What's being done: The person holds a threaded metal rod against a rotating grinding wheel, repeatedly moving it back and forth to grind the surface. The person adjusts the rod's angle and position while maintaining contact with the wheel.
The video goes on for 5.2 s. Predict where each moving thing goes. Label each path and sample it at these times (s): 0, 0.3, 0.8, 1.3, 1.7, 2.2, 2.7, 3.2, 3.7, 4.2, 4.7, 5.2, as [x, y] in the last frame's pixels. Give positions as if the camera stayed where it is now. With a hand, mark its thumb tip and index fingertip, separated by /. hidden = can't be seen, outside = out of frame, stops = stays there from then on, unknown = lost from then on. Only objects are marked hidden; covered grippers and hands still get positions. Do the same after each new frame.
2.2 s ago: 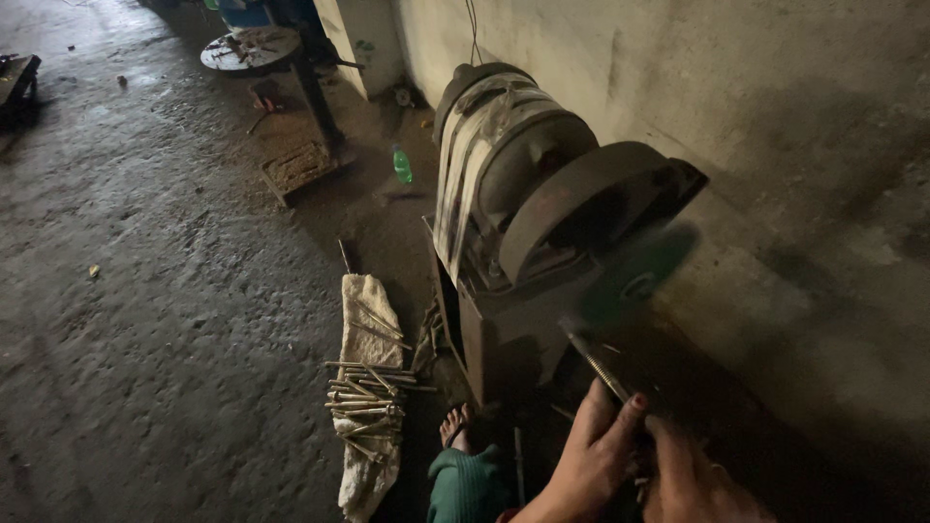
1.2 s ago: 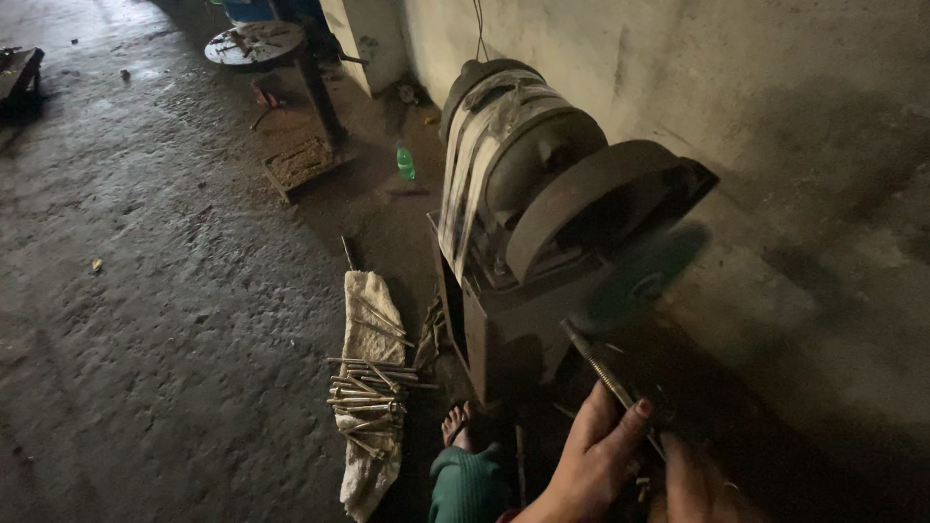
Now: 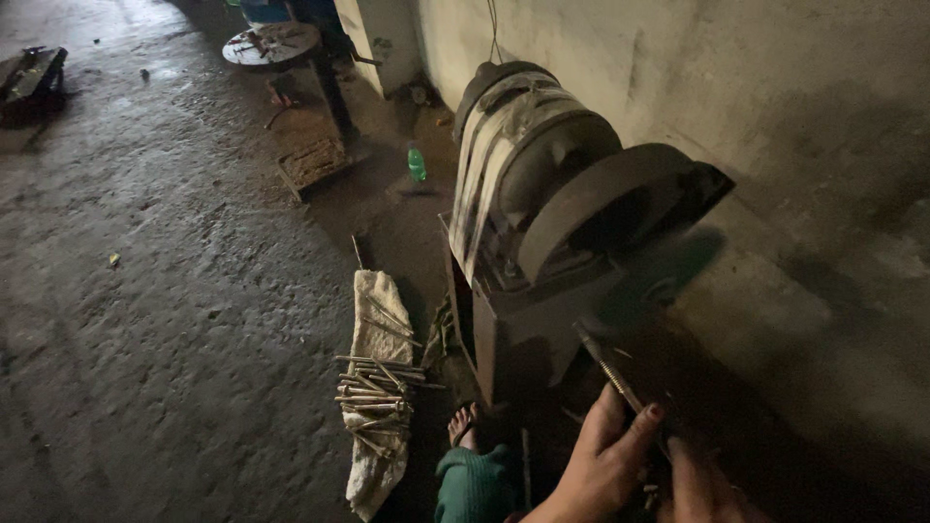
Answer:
left hand: [655, 404]/[660, 373] [655, 404]/[660, 376] [651, 403]/[660, 373] [663, 403]/[672, 382] [667, 409]/[674, 382] [662, 401]/[662, 366] [653, 399]/[645, 363] [648, 398]/[651, 373] [649, 398]/[652, 382] [652, 404]/[653, 381] [642, 399]/[647, 389] [642, 397]/[644, 390]
right hand: [668, 464]/[679, 430] [664, 461]/[675, 423] [663, 464]/[675, 412] [672, 484]/[682, 415] [677, 494]/[690, 433] [675, 481]/[685, 433] [676, 471]/[685, 426] [677, 467]/[684, 425] [676, 464]/[683, 424] [678, 465]/[684, 425] [677, 466]/[673, 418] [687, 466]/[678, 430]

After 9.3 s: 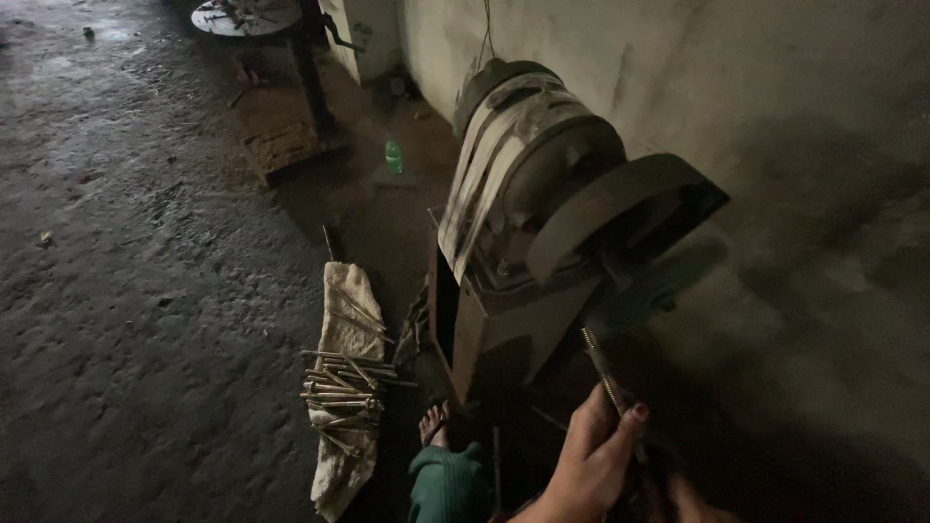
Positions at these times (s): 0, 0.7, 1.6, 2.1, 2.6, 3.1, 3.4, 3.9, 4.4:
threaded metal rod: [616, 398] [617, 397] [608, 394] [560, 390] [550, 385] [549, 393] stops
left hand: [640, 404]/[647, 404] [638, 397]/[644, 402] [623, 395]/[624, 402] [586, 393]/[574, 383] [573, 397]/[566, 362] [571, 402]/[563, 381] [573, 404]/[569, 386] [570, 407]/[566, 385] [565, 411]/[564, 371]

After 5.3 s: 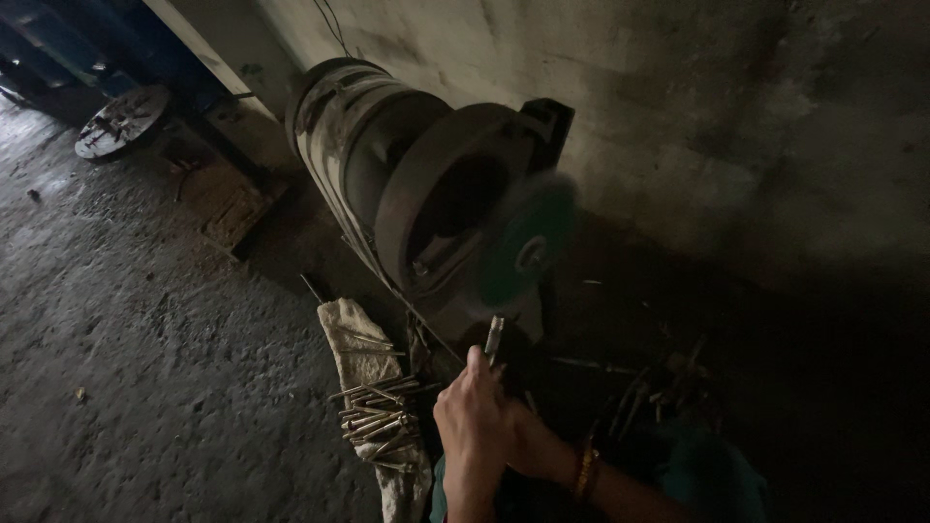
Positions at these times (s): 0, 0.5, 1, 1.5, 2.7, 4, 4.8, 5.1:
threaded metal rod: [487, 363] [502, 388] [499, 382] [490, 381] [507, 415] [511, 355] stops
left hand: [489, 387]/[475, 352] [505, 384]/[504, 364] [504, 378]/[511, 361] [498, 354]/[501, 336] [507, 380]/[511, 371] [480, 351]/[512, 341] [495, 344]/[523, 335] [502, 340]/[532, 323]
right hand: [484, 436]/[479, 422] [503, 399]/[499, 402] [498, 412]/[496, 403] [486, 409]/[461, 390] [520, 415]/[510, 361] [570, 404]/[586, 364] [567, 397]/[573, 359] [570, 385]/[573, 358]

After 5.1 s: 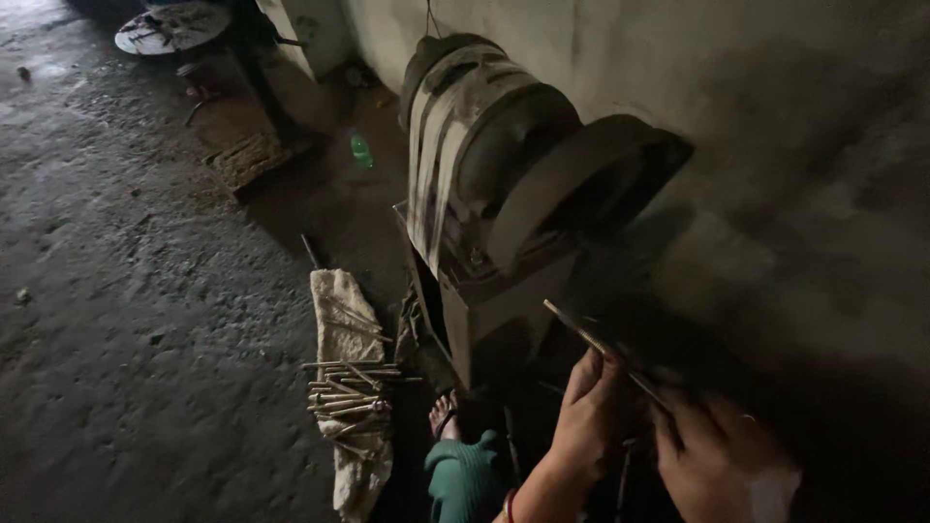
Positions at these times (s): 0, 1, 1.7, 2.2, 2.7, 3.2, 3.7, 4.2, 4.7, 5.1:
right hand: [659, 404]/[669, 379] [650, 412]/[671, 388] [645, 427]/[664, 406] [641, 432]/[658, 402] [640, 427]/[653, 405] [637, 448]/[658, 401] [646, 431]/[665, 405] [641, 430]/[653, 400] [636, 408]/[653, 404] [640, 432]/[656, 404]

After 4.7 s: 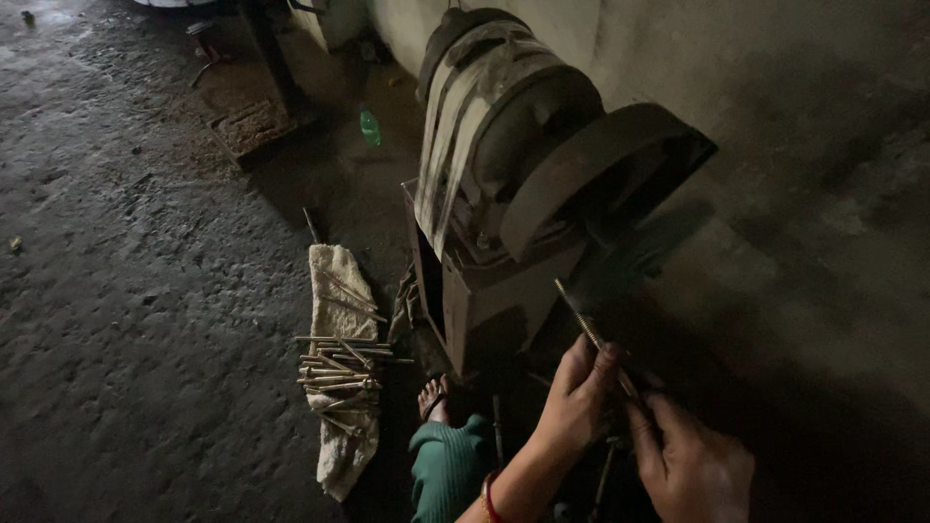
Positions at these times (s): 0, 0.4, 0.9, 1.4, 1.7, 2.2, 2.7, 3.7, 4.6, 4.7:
threaded metal rod: [604, 353] [606, 357] [616, 363] [608, 359] [608, 358] [608, 357] [617, 368] stops
right hand: [635, 403]/[652, 400] [637, 427]/[655, 401] [651, 433]/[669, 405] [641, 427]/[658, 402] [637, 422]/[654, 407] [636, 415]/[647, 420] [644, 427]/[661, 400] [644, 415]/[664, 410] [648, 407]/[659, 407] [652, 409]/[665, 416]

